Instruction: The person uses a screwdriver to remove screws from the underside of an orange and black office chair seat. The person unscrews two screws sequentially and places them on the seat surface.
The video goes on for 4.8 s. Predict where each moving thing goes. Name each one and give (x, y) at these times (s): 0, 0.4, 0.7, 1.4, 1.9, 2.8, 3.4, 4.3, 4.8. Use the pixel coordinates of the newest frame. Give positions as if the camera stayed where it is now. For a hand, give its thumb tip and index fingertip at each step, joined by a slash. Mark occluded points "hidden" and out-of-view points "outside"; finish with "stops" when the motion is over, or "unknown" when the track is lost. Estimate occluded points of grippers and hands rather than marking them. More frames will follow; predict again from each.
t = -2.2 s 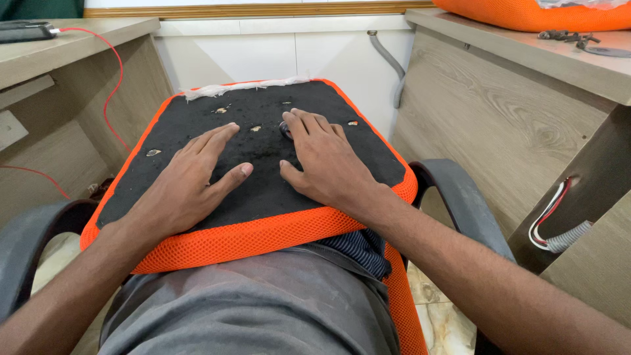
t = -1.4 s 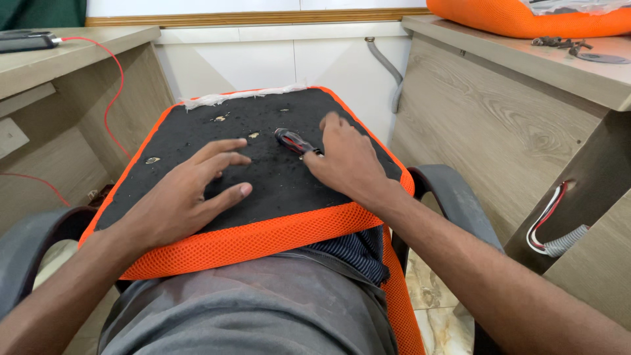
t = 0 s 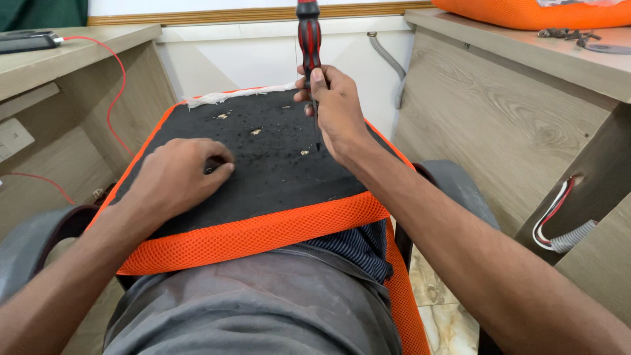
red and black screwdriver: (313, 75) (311, 75) (309, 76) (313, 78) (335, 62) (213, 94) (203, 95) (190, 96) (196, 94)
orange and black chair seat: (254, 175) (254, 175) (254, 175) (254, 175) (254, 175) (261, 167) (266, 168) stops
left hand: (228, 170)/(228, 163) (300, 154)/(297, 138) (301, 144)/(301, 137) (300, 154)/(302, 140) (301, 154)/(301, 137) (200, 155)/(207, 152) (208, 160)/(211, 158) (206, 166)/(209, 161) (208, 166)/(208, 163)
right hand: (313, 67)/(295, 74) (311, 71)/(296, 74) (308, 78)/(296, 79) (312, 80)/(303, 78) (325, 61)/(329, 59) (189, 91)/(211, 80) (181, 94)/(197, 99) (182, 104)/(181, 115) (185, 98)/(194, 102)

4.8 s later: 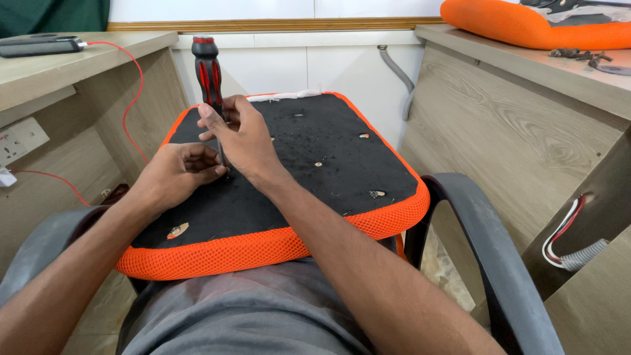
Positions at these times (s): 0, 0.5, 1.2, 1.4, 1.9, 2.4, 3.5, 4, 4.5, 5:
left hand: (220, 173)/(220, 169) (219, 169)/(223, 161) (222, 170)/(221, 167) (221, 167)/(224, 163) stops
right hand: (204, 107)/(210, 111) (196, 123)/(203, 114) (210, 112)/(206, 114) (220, 110)/(206, 114) (209, 137)/(219, 119) (208, 137)/(214, 119) (209, 136)/(216, 127) (214, 134)/(214, 125) (213, 136)/(216, 131) (216, 135)/(217, 130)

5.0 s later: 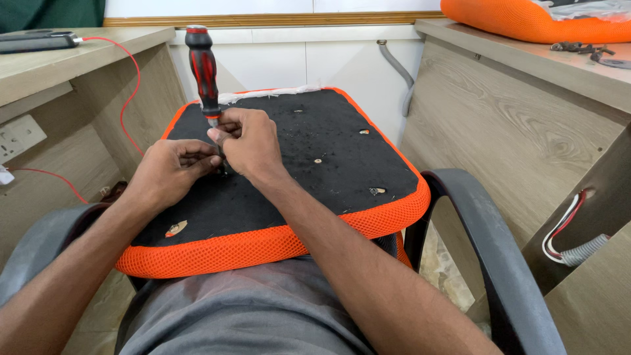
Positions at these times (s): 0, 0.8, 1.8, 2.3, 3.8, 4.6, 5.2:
red and black screwdriver: (209, 98) (193, 101) (208, 96) (210, 95) (212, 98) (204, 96) (204, 99)
right hand: (212, 131)/(214, 125) (201, 135)/(205, 130) (211, 103)/(205, 99) (208, 104)/(210, 91) (199, 105)/(206, 110) (199, 111)/(205, 116) (188, 117)/(197, 116)

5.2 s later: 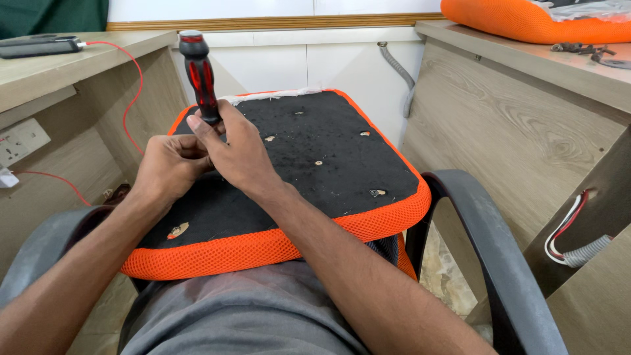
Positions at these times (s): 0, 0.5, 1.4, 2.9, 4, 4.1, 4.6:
right hand: (191, 119)/(199, 118) (192, 112)/(202, 104) (197, 113)/(211, 105) (204, 111)/(206, 113) (196, 130)/(210, 118) (196, 131)/(210, 124) (201, 113)/(203, 103)

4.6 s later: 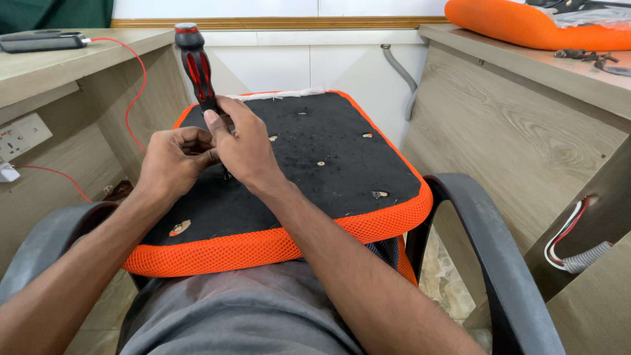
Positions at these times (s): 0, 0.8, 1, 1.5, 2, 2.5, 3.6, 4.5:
red and black screwdriver: (206, 98) (213, 96) (211, 95) (216, 96) (211, 95) (221, 95) (218, 94) (210, 94)
right hand: (205, 112)/(207, 101) (200, 106)/(210, 105) (200, 104)/(212, 99) (209, 102)/(211, 103) (202, 104)/(213, 103) (206, 103)/(212, 93) (222, 101)/(213, 89) (211, 104)/(200, 102)

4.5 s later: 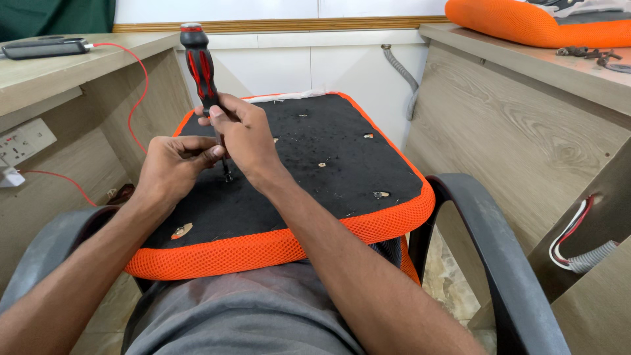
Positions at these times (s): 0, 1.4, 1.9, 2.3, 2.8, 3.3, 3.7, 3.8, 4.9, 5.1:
right hand: (210, 108)/(199, 106) (207, 107)/(214, 91) (210, 104)/(218, 83) (205, 110)/(215, 91) (205, 110)/(216, 87) (203, 106)/(211, 92) (207, 107)/(213, 92) (202, 111)/(213, 91) (223, 101)/(211, 88) (206, 108)/(214, 90)

